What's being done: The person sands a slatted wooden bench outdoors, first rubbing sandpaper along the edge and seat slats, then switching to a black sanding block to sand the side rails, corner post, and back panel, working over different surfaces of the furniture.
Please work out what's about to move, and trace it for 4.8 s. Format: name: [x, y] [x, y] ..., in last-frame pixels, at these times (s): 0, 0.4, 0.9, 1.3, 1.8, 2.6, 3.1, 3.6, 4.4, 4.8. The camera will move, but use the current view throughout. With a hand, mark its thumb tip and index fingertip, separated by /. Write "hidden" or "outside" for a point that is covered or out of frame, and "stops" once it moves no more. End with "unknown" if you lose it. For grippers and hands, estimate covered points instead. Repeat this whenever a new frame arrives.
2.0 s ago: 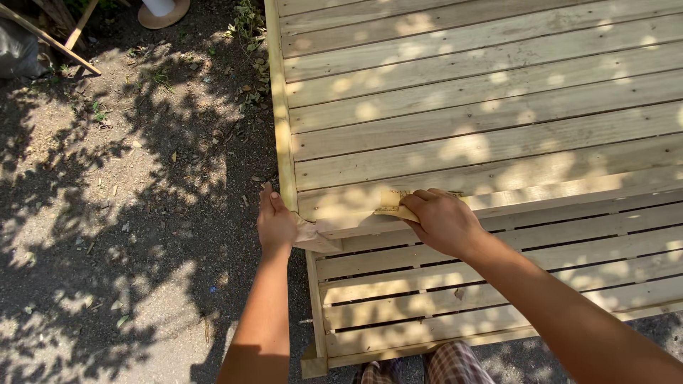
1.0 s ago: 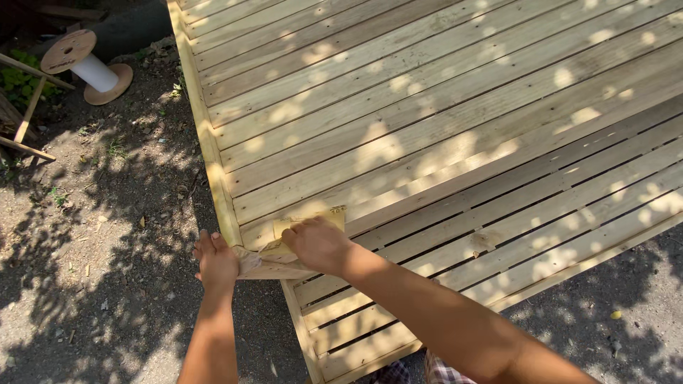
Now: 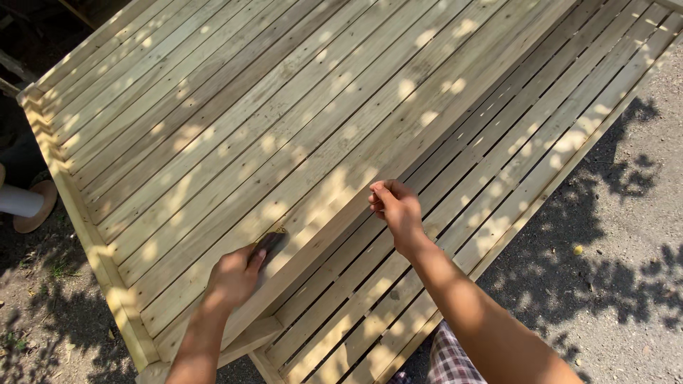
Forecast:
yellow-backed black sandpaper sheet: [263, 249] [360, 169] [269, 257] [401, 139] [329, 229] [370, 194] [393, 180] [383, 175] [351, 223] [377, 182]
left hand: [260, 253]/[257, 254] [363, 170]/[359, 176] [268, 266]/[265, 262] [425, 149]/[417, 124] [349, 246]/[347, 210] [383, 209]/[387, 177] [405, 203]/[411, 172] [394, 192]/[400, 165] [364, 245]/[374, 212] [390, 196]/[393, 171]
right hand: [379, 185]/[373, 191] [457, 151]/[447, 156] [431, 109]/[428, 107] [449, 115]/[439, 99] [446, 120]/[445, 99] [443, 111]/[453, 93] [443, 104]/[451, 92] [441, 105]/[448, 94] [438, 110]/[445, 99] [437, 112]/[445, 99]

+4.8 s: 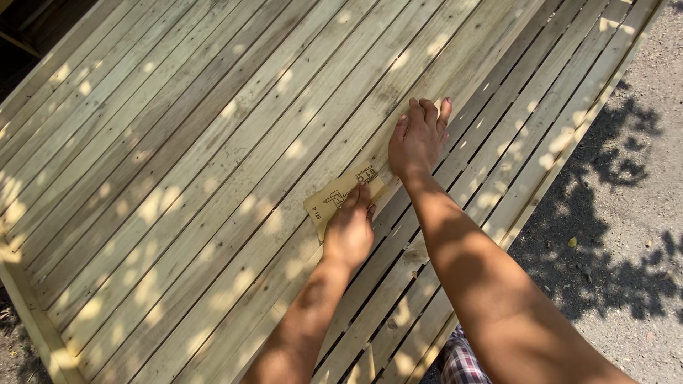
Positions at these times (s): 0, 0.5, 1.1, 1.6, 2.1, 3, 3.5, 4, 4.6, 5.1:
yellow-backed black sandpaper sheet: [347, 201] [330, 213] [370, 165] [399, 134] [318, 234] [297, 251] [435, 69] [344, 183] [325, 212] [470, 23]
left hand: [363, 215]/[363, 186] [342, 220]/[343, 208] [376, 182]/[378, 165] [417, 141]/[415, 126] [335, 248]/[332, 221] [317, 257]/[314, 233] [454, 78]/[448, 50] [368, 175]/[343, 157] [342, 196]/[318, 186] [495, 24]/[477, 3]
right hand: [403, 118]/[411, 102] [392, 124]/[404, 107] [460, 17]/outside [411, 78]/[411, 54] [411, 72]/[409, 47] [410, 65]/[404, 41] outside [458, 5]/outside outside outside

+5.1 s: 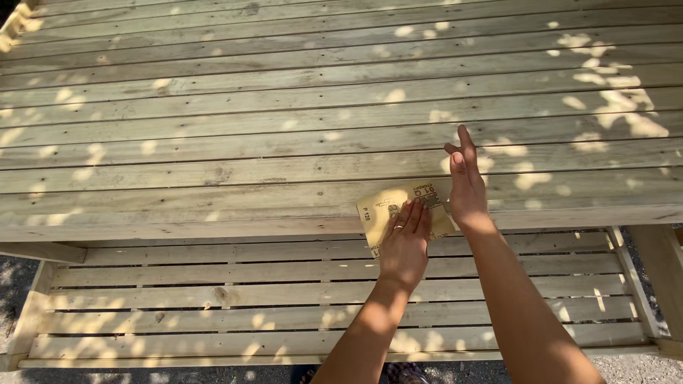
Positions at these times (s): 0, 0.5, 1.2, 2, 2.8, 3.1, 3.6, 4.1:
yellow-backed black sandpaper sheet: [403, 214] [327, 211] [348, 215] [243, 230] [391, 214] [337, 210] [436, 205] [322, 223]
left hand: [419, 235]/[423, 207] [354, 227]/[341, 202] [377, 235]/[367, 206] [273, 231]/[266, 211] [414, 226]/[418, 202] [359, 219]/[360, 196] [461, 215]/[460, 192] [351, 219]/[341, 201]
right hand: [460, 153]/[462, 127] [385, 173]/[390, 145] [392, 168]/[399, 141] [381, 168]/[390, 139] [434, 152]/[439, 126] [501, 152]/[504, 127] [511, 169]/[513, 139] [542, 152]/[534, 125]

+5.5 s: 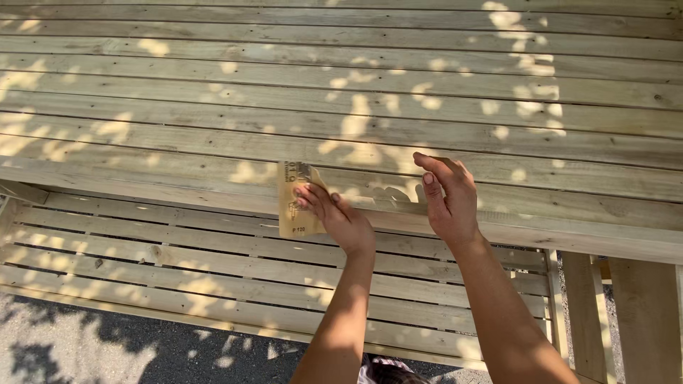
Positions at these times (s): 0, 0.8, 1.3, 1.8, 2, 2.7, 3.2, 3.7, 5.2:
yellow-backed black sandpaper sheet: [302, 199] [355, 209] [489, 223] outside [566, 238] [523, 265] [588, 357] [526, 272] [531, 279]
left hand: [333, 202]/[310, 185] [377, 232]/[376, 205] [509, 250]/[518, 221] outside [566, 267]/[594, 242] [517, 226]/[518, 234] [532, 276]/[542, 253] [525, 246]/[540, 229] [560, 260]/[573, 255]
right hand: [428, 167]/[420, 153] [476, 195]/[486, 172] [592, 205]/[599, 179] outside outside [597, 286]/[555, 246] [621, 370]/[607, 356] [532, 264]/[558, 276] [551, 278]/[573, 277]

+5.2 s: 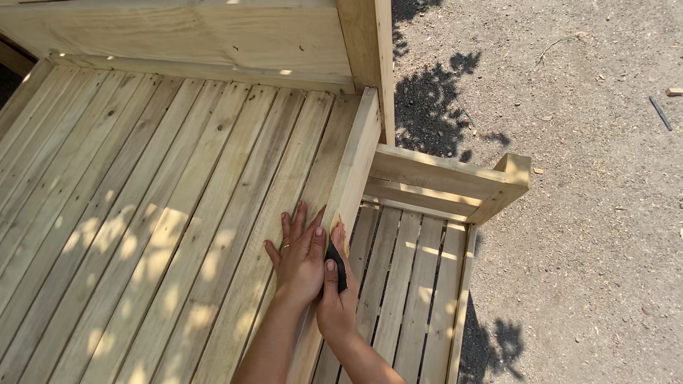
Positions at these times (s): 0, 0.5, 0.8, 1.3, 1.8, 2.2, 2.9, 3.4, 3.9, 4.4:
yellow-backed black sandpaper sheet: [335, 261] [333, 264] [368, 143] [371, 124] [370, 127] [373, 136] [360, 175] [372, 148] [373, 134] [365, 152]
left hand: [322, 228]/[323, 208] [320, 232]/[323, 213] [318, 231]/[321, 214] [315, 233]/[318, 216] [314, 234]/[315, 216] [335, 204]/[323, 184] stops
right hand: [335, 247]/[341, 219] [335, 235]/[342, 207] [360, 148]/[365, 132] [363, 131]/[363, 124] [363, 132]/[362, 129] [366, 145]/[362, 149] [363, 164]/[364, 160] [367, 155]/[363, 154] [370, 144]/[369, 138] [367, 141]/[371, 125]

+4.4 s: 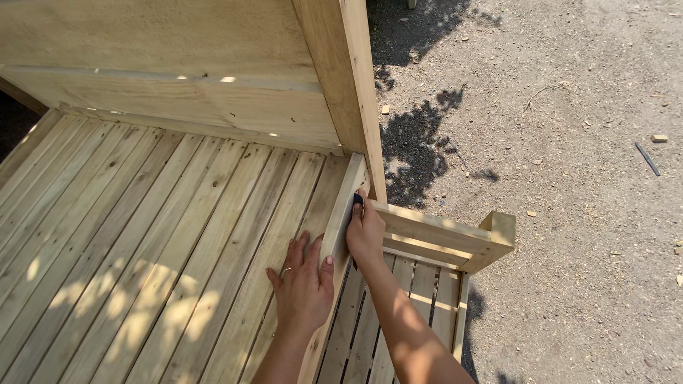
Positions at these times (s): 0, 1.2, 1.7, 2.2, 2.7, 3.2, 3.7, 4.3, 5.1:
yellow-backed black sandpaper sheet: [357, 202] outside [349, 272] [312, 344] outside outside [337, 310] [357, 249] [305, 362]
left hand: [327, 257]/[318, 236] [275, 383]/[272, 345] outside/[283, 347] outside/[277, 353] outside/[275, 355] outside/[277, 357] outside/[276, 353] outside/[276, 356] [259, 381]/[266, 342]
right hand: [359, 191]/[363, 175] outside [340, 266]/[334, 248] [309, 339]/[323, 295] [292, 358]/[316, 308] outside/[313, 333] [330, 303]/[343, 270] [347, 240]/[354, 214] [296, 356]/[317, 312]

